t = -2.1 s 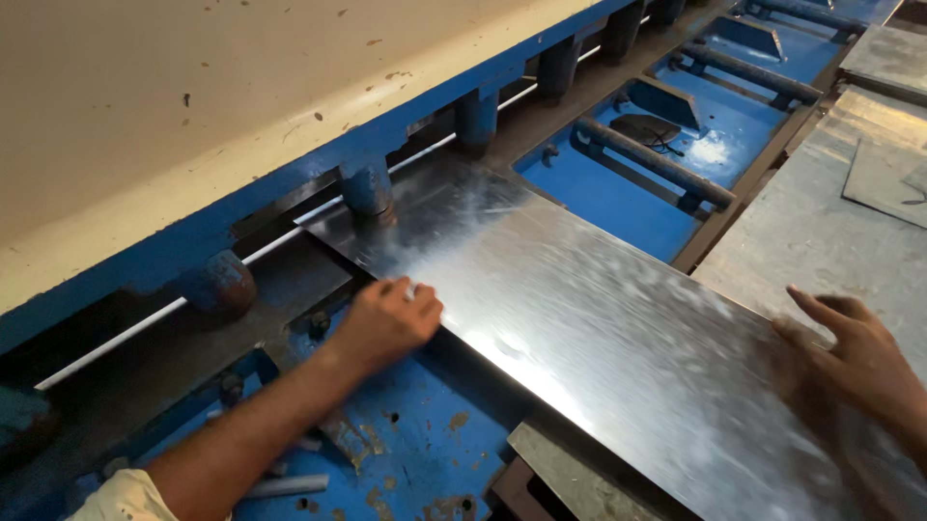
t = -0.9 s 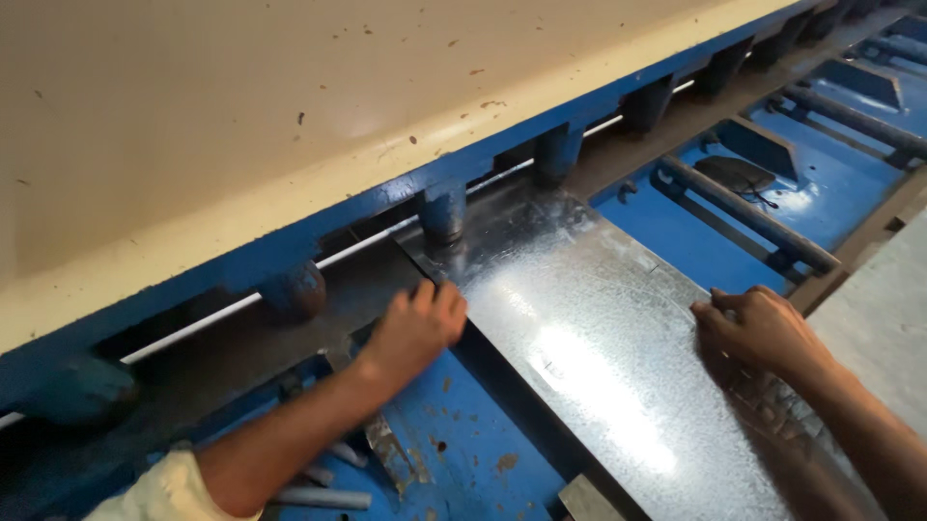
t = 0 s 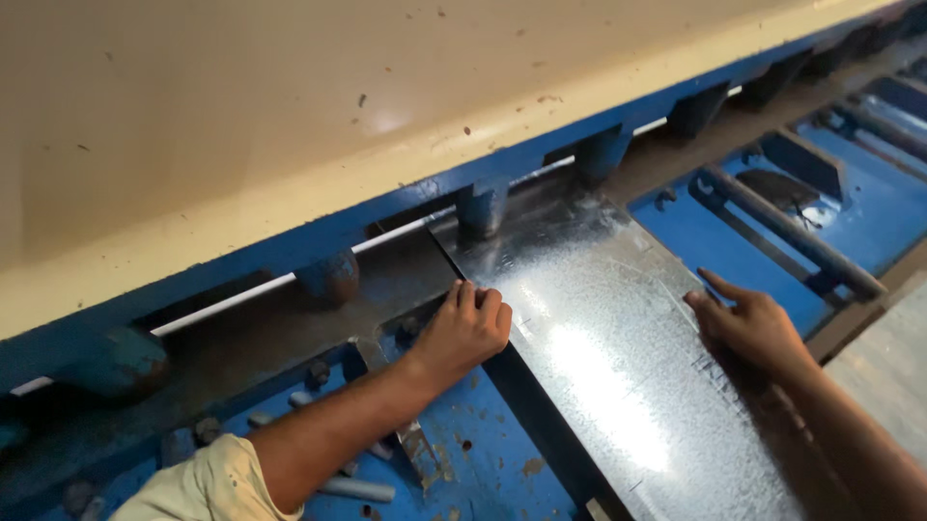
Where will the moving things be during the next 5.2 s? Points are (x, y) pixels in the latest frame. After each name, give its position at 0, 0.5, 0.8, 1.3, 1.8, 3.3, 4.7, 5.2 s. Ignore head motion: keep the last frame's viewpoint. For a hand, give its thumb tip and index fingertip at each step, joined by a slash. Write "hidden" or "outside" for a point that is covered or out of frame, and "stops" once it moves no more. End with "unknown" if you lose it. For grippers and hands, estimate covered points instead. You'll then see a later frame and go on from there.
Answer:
galvanized steel sheet: (616, 362) (613, 348) (601, 335) (609, 328) (604, 329) (609, 330) (604, 327) (610, 334)
left hand: (485, 311)/(484, 309) (477, 306)/(479, 292) (483, 310)/(485, 282) (480, 306)/(488, 279) (484, 311)/(485, 285) (474, 306)/(479, 283) (480, 308)/(487, 282) (480, 306)/(488, 283)
right hand: (692, 298)/(704, 273) (666, 284)/(681, 252) (668, 276)/(679, 259) (671, 276)/(680, 262) (668, 276)/(677, 262) (668, 267)/(685, 207) (644, 297)/(672, 236) (642, 303)/(675, 259)

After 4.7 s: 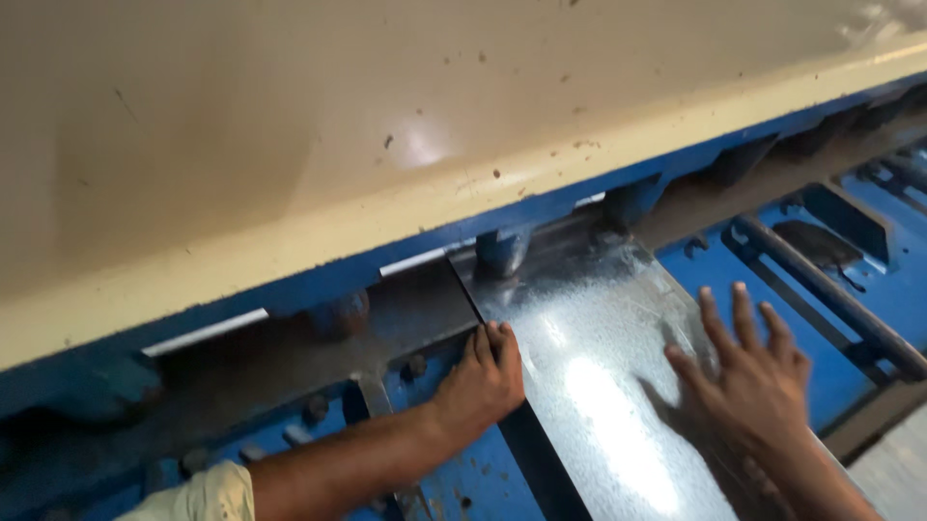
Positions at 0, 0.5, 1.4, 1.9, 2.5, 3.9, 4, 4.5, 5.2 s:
galvanized steel sheet: (623, 388) (628, 394) (632, 393) (628, 397) (625, 398) (634, 416) (635, 422) (629, 414) (638, 413)
left hand: (491, 351)/(501, 325) (492, 349)/(502, 325) (484, 385)/(510, 348) (493, 381)/(510, 349) (488, 379)/(507, 348) (535, 425)/(534, 427) (516, 408)/(522, 404) (505, 375)/(518, 353) (492, 353)/(516, 322)
right hand: (669, 359)/(704, 295) (666, 364)/(705, 318) (667, 364)/(701, 322) (669, 363)/(700, 318) (664, 362)/(697, 316) (768, 433)/(780, 376) (746, 409)/(760, 344) (760, 420)/(767, 390) (755, 402)/(757, 376)

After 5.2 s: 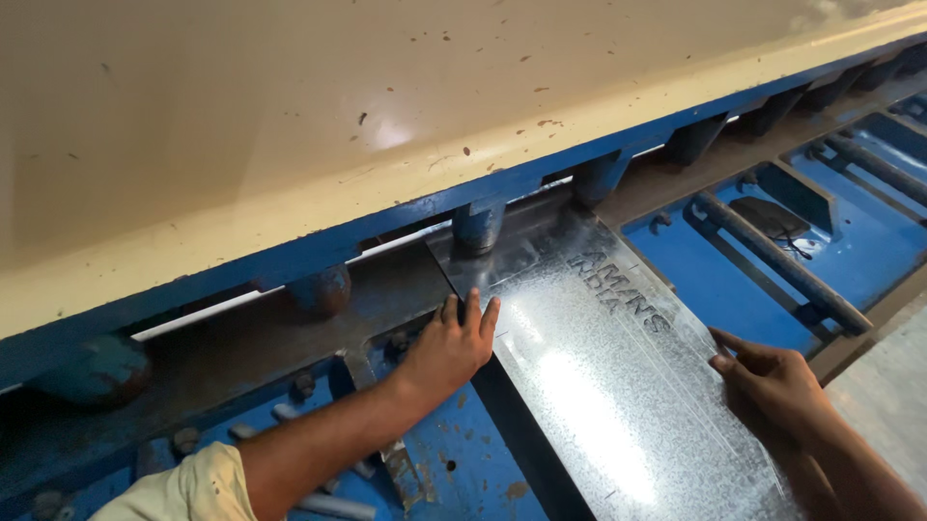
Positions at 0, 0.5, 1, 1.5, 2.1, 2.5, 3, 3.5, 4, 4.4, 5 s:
left hand: (470, 328)/(492, 296) (472, 327)/(490, 295) (475, 331)/(493, 298) (476, 325)/(495, 294) (475, 326)/(495, 293) (475, 326)/(489, 293) (472, 327)/(489, 295) (475, 328)/(489, 295) (480, 328)/(491, 294) (469, 386)/(490, 335) (469, 382)/(490, 339)
right hand: (717, 359)/(718, 336) (672, 313)/(685, 280) (670, 311)/(669, 290) (671, 307)/(670, 288) (669, 304)/(670, 282) (667, 305)/(666, 285) (665, 305)/(666, 286) (665, 304)/(665, 282) (669, 309)/(670, 289) stops

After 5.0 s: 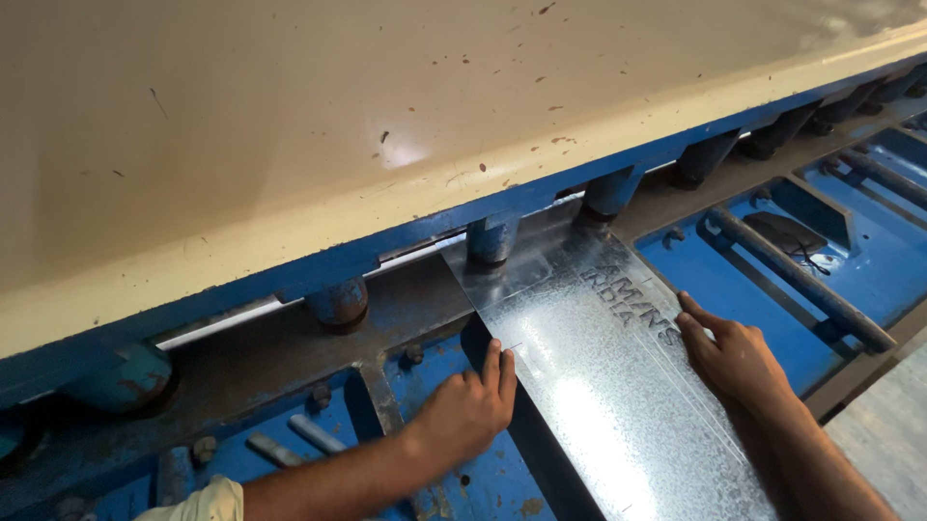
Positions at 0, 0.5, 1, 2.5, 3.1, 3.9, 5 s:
galvanized steel sheet: (614, 384) (624, 394) (646, 405) (618, 383) (613, 383) (618, 391) (620, 387)
left hand: (480, 393)/(502, 350) (482, 388)/(510, 358) (570, 487)/(571, 461) (479, 320)/(482, 316) (478, 320)/(484, 310) (478, 311)/(479, 317) (478, 315)/(481, 321)
right hand: (681, 322)/(684, 302) (701, 323)/(734, 274) (776, 429)/(790, 360) (688, 329)/(689, 304) stops

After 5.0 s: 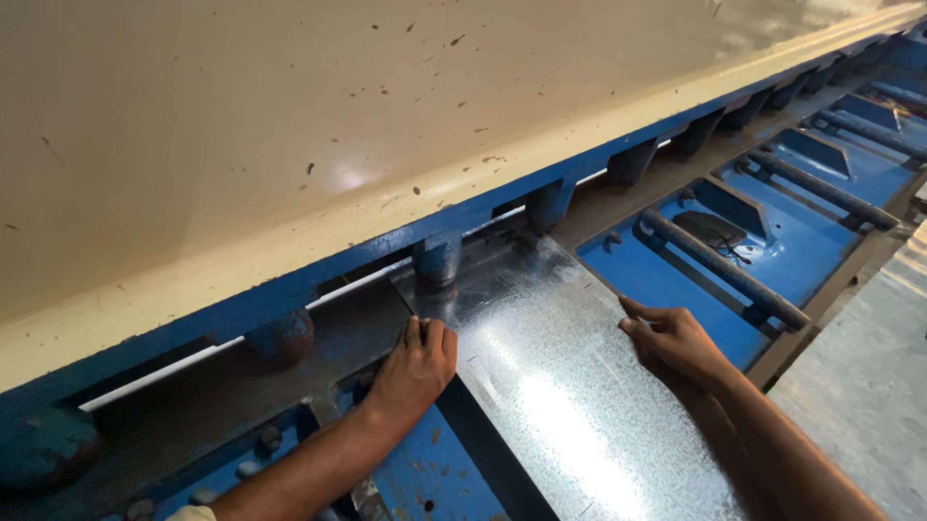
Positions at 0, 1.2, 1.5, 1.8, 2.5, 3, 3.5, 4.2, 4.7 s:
galvanized steel sheet: (572, 388) (565, 369) (561, 373) (565, 376) (578, 402) (574, 403) (579, 413) (577, 408) (588, 415)
left hand: (428, 334)/(431, 340) (451, 409)/(463, 367) (449, 404)/(462, 367) (449, 400)/(456, 364) (444, 402)/(461, 365) (445, 401)/(457, 362) (447, 408)/(461, 370) (441, 403)/(463, 369) (447, 400)/(465, 366)
right hand: (625, 323)/(624, 300) (619, 320)/(633, 280) (618, 318)/(628, 283) (616, 318)/(625, 295) (619, 321)/(623, 294) (613, 313)/(617, 288) (617, 322)/(619, 294) (619, 322)/(621, 292) (624, 322)/(627, 297)

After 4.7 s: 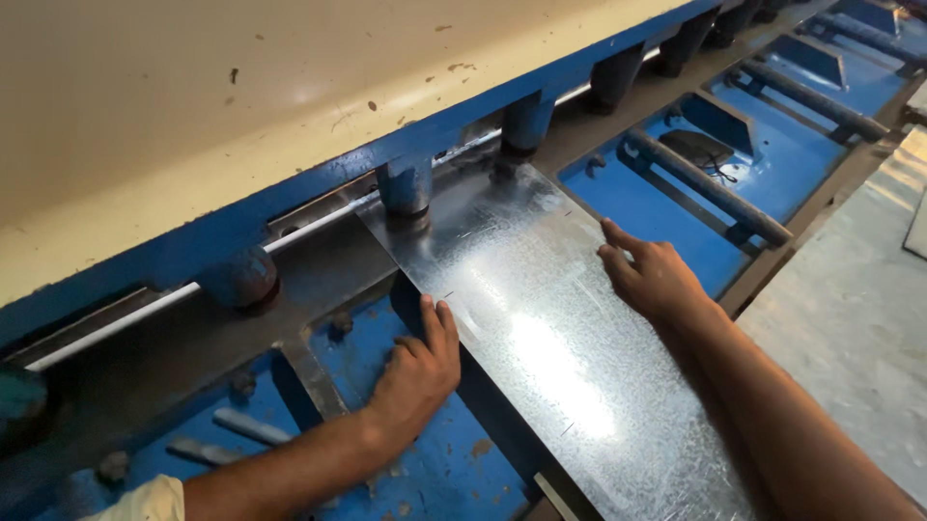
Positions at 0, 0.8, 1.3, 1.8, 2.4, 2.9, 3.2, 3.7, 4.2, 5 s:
galvanized steel sheet: (568, 347) (558, 340) (556, 336) (568, 335) (556, 321) (560, 323) (556, 330) (567, 327) stops
left hand: (421, 342)/(438, 305) (482, 396)/(488, 378) (430, 327)/(433, 318) (402, 286)/(405, 263) (407, 292)/(411, 266) stops
right hand: (605, 252)/(609, 226) (594, 239)/(631, 216) (628, 259)/(652, 206) (653, 293)/(649, 258) (621, 265)/(624, 255) (625, 260)/(627, 256) (631, 264)/(629, 239) (650, 280)/(650, 276) (648, 278)/(648, 274) (645, 275)/(646, 269)

